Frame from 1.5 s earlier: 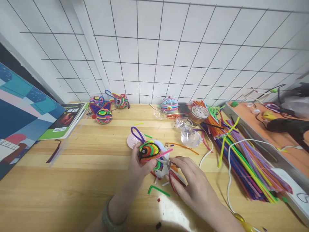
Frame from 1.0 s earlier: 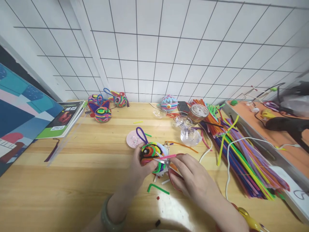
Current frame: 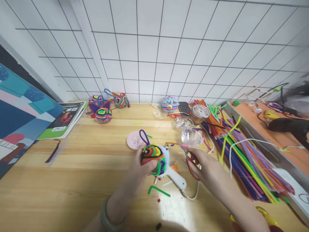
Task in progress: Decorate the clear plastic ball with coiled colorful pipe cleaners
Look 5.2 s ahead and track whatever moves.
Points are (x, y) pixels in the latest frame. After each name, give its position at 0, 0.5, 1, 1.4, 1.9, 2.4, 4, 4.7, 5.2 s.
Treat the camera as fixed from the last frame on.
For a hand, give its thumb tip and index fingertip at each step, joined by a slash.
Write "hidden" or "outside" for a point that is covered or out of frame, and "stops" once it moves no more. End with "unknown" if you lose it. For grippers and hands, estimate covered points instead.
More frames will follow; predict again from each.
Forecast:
plastic ball decorated with pipe cleaners, with a purple loop: (155, 160) (155, 160) (157, 162) (164, 165) (170, 167) (174, 166) (161, 159) (144, 149) (132, 141)
red-handled scissors: (190, 159) (189, 161) (192, 168) (196, 177) stops
short pink pipe cleaner piece: (184, 146) (189, 154) (189, 154) (189, 154) hidden hidden hidden hidden hidden
left hand: (158, 161)/(153, 148) (159, 160)/(154, 149) (161, 164)/(155, 149) (152, 160)/(160, 149) (155, 165)/(163, 147) (170, 179)/(166, 149) (154, 173)/(151, 142) unknown
right hand: (188, 160)/(186, 152) (192, 165)/(189, 160) (183, 168)/(180, 154) (172, 172)/(172, 150) (182, 165)/(175, 153) (189, 163)/(178, 151) (189, 160)/(178, 150) (193, 155)/(188, 151) (183, 150)/(177, 147)

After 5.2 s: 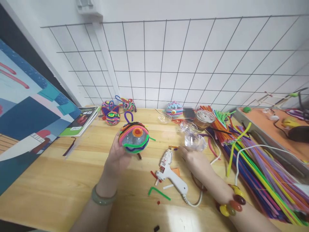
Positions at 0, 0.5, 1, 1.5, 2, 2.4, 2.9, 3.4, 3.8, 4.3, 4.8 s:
plastic ball decorated with pipe cleaners, with a purple loop: (134, 138) (117, 135) (115, 136) (117, 133) (120, 134) (123, 133) (144, 144) (148, 147) (153, 151) (155, 152) (158, 156)
short green pipe cleaner piece: (153, 139) (153, 139) (153, 139) (153, 139) (148, 137) (158, 132) (172, 142) (173, 144) (166, 153) (161, 158) (158, 163)
orange pipe cleaner: (175, 147) (178, 152) (182, 148) (175, 150) (175, 150) (175, 150) (175, 150) (175, 150) (175, 150) (175, 150) hidden
left hand: (126, 145)/(127, 128) (105, 142)/(113, 127) (100, 140)/(109, 126) (104, 135)/(111, 125) (106, 136)/(114, 127) (111, 136)/(117, 128) (137, 149)/(138, 133) (137, 149)/(141, 136) (145, 156)/(147, 138) (151, 160)/(147, 139) (155, 165)/(150, 142)
right hand: (186, 155)/(181, 152) (186, 153)/(183, 151) (183, 149)/(178, 146) (141, 152)/(141, 147) (152, 141)/(153, 136) (155, 134)/(155, 131) (175, 149)/(169, 146) (184, 151)/(177, 149) (182, 158)/(171, 155) (177, 168)/(166, 160) (176, 172)/(164, 161)

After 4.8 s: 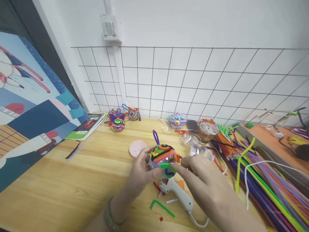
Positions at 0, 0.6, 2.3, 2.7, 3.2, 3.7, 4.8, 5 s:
plastic ball decorated with pipe cleaners, with a purple loop: (164, 161) (163, 162) (151, 151) (162, 163) (165, 166) stops
short green pipe cleaner piece: (165, 166) (161, 165) (177, 151) stops
orange pipe cleaner: hidden hidden hidden (193, 138) (176, 164) (170, 166) (168, 166) (168, 162)
left hand: (161, 170)/(156, 147) (159, 167)/(157, 148) (142, 150)/(145, 142) (153, 163)/(156, 146) (159, 168)/(161, 149) (158, 168)/(162, 150) (159, 162)/(163, 150) (155, 160)/(162, 151)

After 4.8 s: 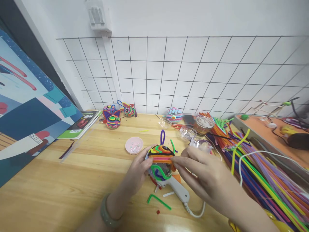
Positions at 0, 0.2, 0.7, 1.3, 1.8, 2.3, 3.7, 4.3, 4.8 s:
plastic ball decorated with pipe cleaners, with a purple loop: (161, 163) (159, 162) (156, 162) (154, 161) (152, 161) (152, 158) (152, 156) (152, 155) (153, 159)
orange pipe cleaner: (163, 161) (162, 157) (158, 156) (156, 155) (154, 153) (155, 147) (156, 143) (157, 143) (159, 154)
left hand: (154, 158)/(158, 146) (149, 156)/(157, 147) (146, 152)/(155, 148) (143, 152)/(153, 150) (142, 153)/(152, 150) (141, 150)/(150, 148) (139, 152)/(149, 146) (139, 153)/(149, 145) (143, 160)/(146, 143)
right hand: (180, 165)/(171, 163) (184, 161)/(175, 157) (181, 161)/(173, 159) (177, 164)/(170, 163) (176, 169)/(166, 162) (173, 167)/(157, 154) (165, 165)/(158, 146) (168, 163)/(160, 147) (175, 160)/(165, 155)

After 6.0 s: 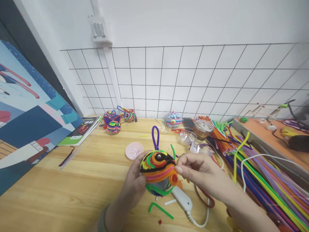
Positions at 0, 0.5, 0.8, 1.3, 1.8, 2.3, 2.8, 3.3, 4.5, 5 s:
plastic ball decorated with pipe cleaners, with a purple loop: (159, 173) (158, 183) (159, 185) (159, 180) (158, 176) (157, 176) (157, 176) (160, 177) (173, 184) (167, 173)
orange pipe cleaner: (165, 175) (164, 194) (164, 198) (162, 193) (163, 190) (162, 188) (162, 188) (164, 191) (192, 213) (185, 191)
left hand: (150, 173)/(149, 153) (145, 189)/(149, 157) (145, 192)/(151, 158) (148, 189)/(150, 155) (148, 191)/(147, 155) (148, 185)/(147, 154) (146, 188)/(146, 155) (150, 194)/(149, 156) (170, 210)/(163, 157) (167, 191)/(157, 152)
right hand: (173, 166)/(179, 176) (172, 184)/(183, 189) (173, 188)/(189, 197) (179, 182)/(184, 190) (178, 179)/(181, 188) (171, 173)/(180, 186) (171, 174)/(179, 188) (175, 178)/(183, 186) (177, 176)/(174, 183) (203, 161)/(208, 176)

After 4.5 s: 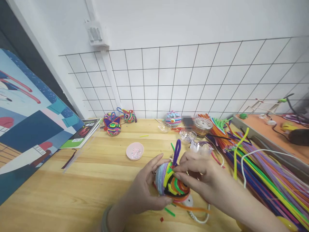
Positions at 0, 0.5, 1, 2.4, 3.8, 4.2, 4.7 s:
plastic ball decorated with pipe cleaners, with a purple loop: (172, 182) (166, 171) (156, 159) (164, 166) (167, 169) (159, 164) (149, 164)
orange pipe cleaner: (191, 208) (184, 188) (176, 168) (189, 182) (183, 189) (188, 180) (167, 193)
left hand: (170, 207)/(162, 156) (167, 189)/(156, 151) (157, 168)/(143, 142) (163, 178)/(153, 147) (166, 183)/(157, 149) (150, 167)/(149, 144) (135, 159)/(144, 156)
right hand: (175, 173)/(173, 180) (199, 158)/(204, 172) (269, 127)/(264, 146) unknown

